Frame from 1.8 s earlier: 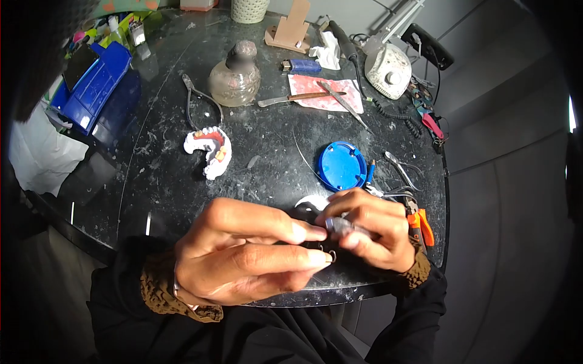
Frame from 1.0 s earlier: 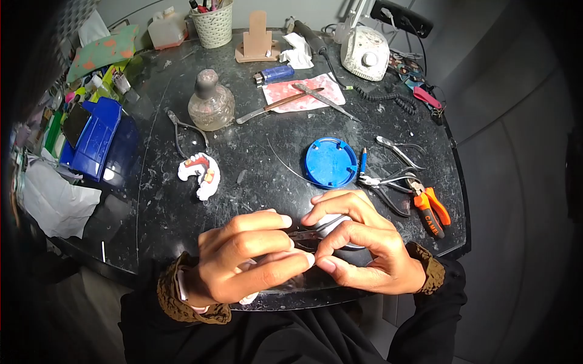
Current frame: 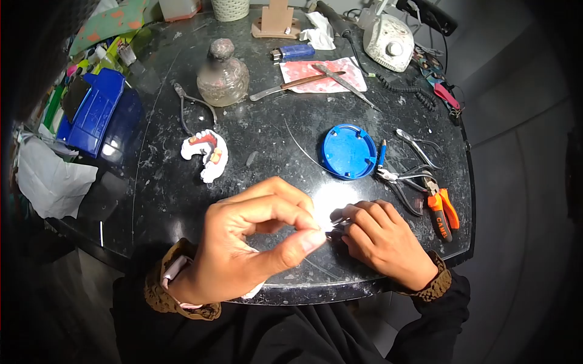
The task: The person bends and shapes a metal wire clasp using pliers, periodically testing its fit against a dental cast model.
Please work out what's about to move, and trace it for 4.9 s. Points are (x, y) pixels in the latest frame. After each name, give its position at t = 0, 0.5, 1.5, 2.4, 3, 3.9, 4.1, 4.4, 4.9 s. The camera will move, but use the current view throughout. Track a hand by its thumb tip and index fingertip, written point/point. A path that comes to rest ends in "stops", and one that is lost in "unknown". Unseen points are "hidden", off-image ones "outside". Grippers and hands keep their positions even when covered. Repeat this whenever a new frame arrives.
small bent wire clasp: (325, 233) (318, 224) (331, 260) (326, 269) (320, 221) (327, 246) (327, 246) hidden hidden
long steel flat-nose pliers: (341, 226) (341, 228) (341, 228) (341, 228) (341, 228) (371, 239) (364, 239) stops
steel pliers with short pointed jaws: (399, 182) (396, 176) (357, 260) (350, 272) (366, 180) (364, 174) stops
left hand: (310, 236)/(304, 235) (309, 231)/(303, 231) (322, 264)/(310, 260) (328, 269)/(318, 273) (306, 225)/(309, 228) (314, 239)/(332, 236) (312, 234)/(320, 250) (316, 234)/(320, 254) (316, 239)/(321, 255)
right hand: (345, 240)/(354, 228) (406, 193)/(410, 184) (352, 268)/(358, 250) (348, 278)/(365, 257) (371, 191)/(382, 182) (357, 235)/(372, 225) (361, 227)/(363, 221) (358, 226)/(364, 228) (353, 236)/(364, 229)

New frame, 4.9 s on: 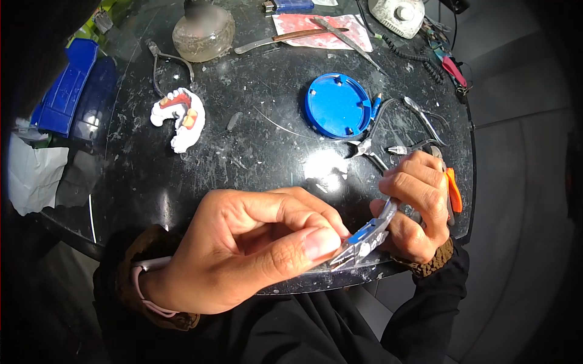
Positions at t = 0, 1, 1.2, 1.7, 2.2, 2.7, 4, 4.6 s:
small bent wire clasp: hidden hidden hidden hidden (336, 229) (347, 230) (337, 276) hidden
long steel flat-nose pliers: (373, 231) (370, 227) (367, 229) (361, 224) (401, 249) (427, 200) (366, 216) (380, 229)
left hand: (322, 237)/(326, 255) (315, 230)/(323, 252) (312, 236)/(320, 251) (300, 227)/(312, 238) (311, 234)/(307, 239) (321, 243)/(327, 228) (320, 257)/(344, 261) (327, 266)/(341, 281)
right hand: (360, 222)/(377, 214) (359, 207)/(373, 212) (361, 203)/(372, 215) (359, 200)/(370, 213) (349, 269)/(383, 247) (354, 240)/(393, 238) (355, 219)/(369, 208) (444, 203)/(455, 194)

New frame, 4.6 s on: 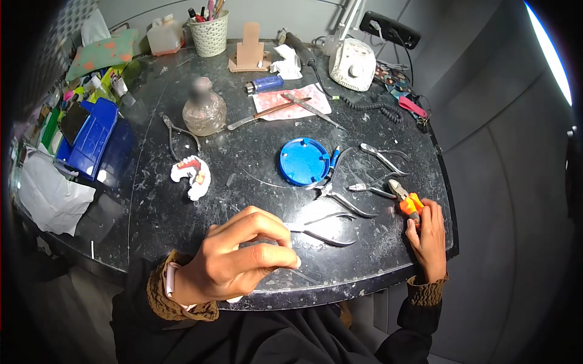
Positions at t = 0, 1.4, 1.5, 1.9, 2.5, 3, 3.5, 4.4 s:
long steel flat-nose pliers: (317, 229) (301, 241) (302, 239) (309, 260) (319, 303) (317, 311) (321, 311) (321, 300)
left hand: (289, 258)/(293, 260) (255, 248)/(276, 239) (255, 245)/(275, 237) (284, 262)/(283, 274) (297, 306)/(291, 312) (294, 308)/(294, 324) (297, 303)/(298, 325) (298, 308)/(301, 312)
right hand: (412, 221)/(421, 212) (309, 257)/(320, 243) (320, 250)/(336, 232) (320, 277)/(332, 262) (322, 319)/(319, 312) (322, 329)/(309, 326) (316, 330)/(315, 323) (311, 315)/(321, 302)

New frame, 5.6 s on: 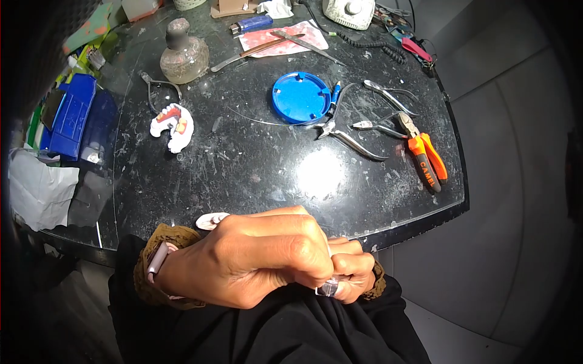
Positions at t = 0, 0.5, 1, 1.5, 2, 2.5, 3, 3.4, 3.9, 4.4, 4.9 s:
small bent wire clasp: (318, 291) (320, 286) (324, 286) (329, 285) (320, 280) (313, 267) (296, 285) (298, 293) (304, 308) (307, 308) (287, 254)
long steel flat-nose pliers: (330, 285) (336, 276) (338, 271) (337, 267) (352, 267) (345, 254) (335, 261) (337, 267) (336, 279) (331, 286) (332, 208)
left hand: (318, 277)/(311, 284) (316, 269)/(305, 276) (309, 277)/(313, 284) (306, 276)/(305, 283) (326, 280)/(315, 265) (314, 277)/(302, 271) (297, 290)/(285, 283) (304, 302)/(290, 292) (303, 309)/(291, 305) (314, 319)/(291, 308) (288, 263)/(280, 257)
right hand: (320, 293)/(327, 283) (315, 282)/(334, 267) (311, 276)/(337, 264) (318, 280)/(328, 259) (321, 273)/(355, 259) (320, 251)/(345, 245) (305, 252)/(330, 249) (308, 256)/(336, 255) (317, 267)/(343, 254) (305, 286)/(337, 256) (332, 223)/(346, 214)

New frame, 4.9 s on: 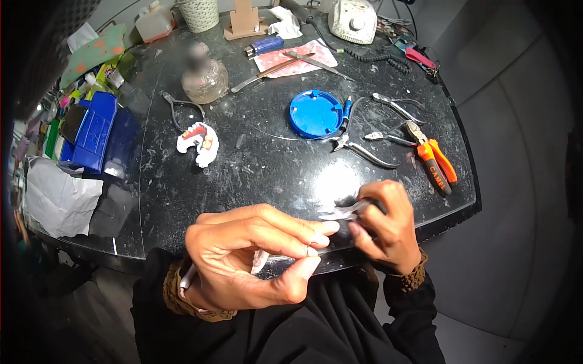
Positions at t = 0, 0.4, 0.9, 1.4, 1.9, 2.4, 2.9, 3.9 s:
small bent wire clasp: (311, 248) (298, 221) (286, 208) (268, 216) (241, 208) (238, 212) (242, 212) (257, 217)
long steel flat-nose pliers: (349, 211) (335, 222) (335, 222) (335, 222) hidden hidden hidden hidden
steel pliers with short pointed jaws: (351, 140) (351, 140) (349, 142) (371, 136) (303, 210) (298, 213) (298, 214) (304, 220)
left hand: (312, 256)/(305, 250) (297, 234)/(294, 236) (283, 222)/(285, 219) (264, 231)/(260, 231) (236, 226)/(236, 223) (229, 229)/(229, 228) (232, 229)/(231, 229) (248, 232)/(245, 226)
right hand: (350, 227)/(362, 217) (381, 174)/(395, 155) (364, 158)/(370, 143) (353, 151)/(369, 137) (290, 221)/(316, 194) (285, 224)/(315, 196) (284, 223)/(316, 197) (281, 226)/(316, 206)

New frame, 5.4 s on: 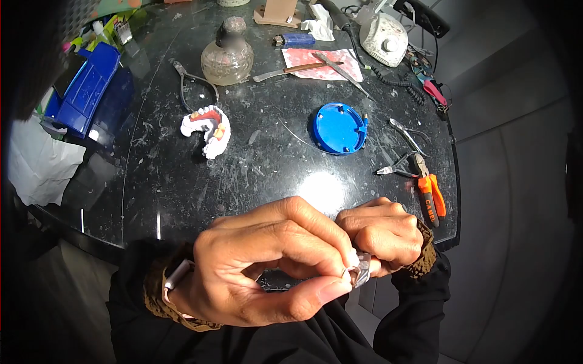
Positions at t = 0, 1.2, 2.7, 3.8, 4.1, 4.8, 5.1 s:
small bent wire clasp: (346, 272) (344, 255) (319, 225) (390, 313) (398, 318) (392, 319) (399, 312)
long steel flat-nose pliers: (364, 257) (364, 257) (364, 257) (412, 302) (421, 306) (419, 304) (422, 301)
steel pliers with short pointed jaws: (363, 268) (357, 247) (337, 179) (388, 203) stops
left hand: (347, 290)/(330, 277) (344, 263)/(323, 257) (314, 240)/(296, 235) (388, 320)/(385, 315) (395, 321)/(395, 321) (389, 321)/(392, 319) (394, 312)/(396, 313)
right hand: (336, 274)/(359, 249) (339, 252)/(359, 228) (347, 197)/(350, 181) (365, 277)/(384, 267) (367, 288)/(392, 276) (369, 288)/(391, 271) (368, 286)/(392, 268)

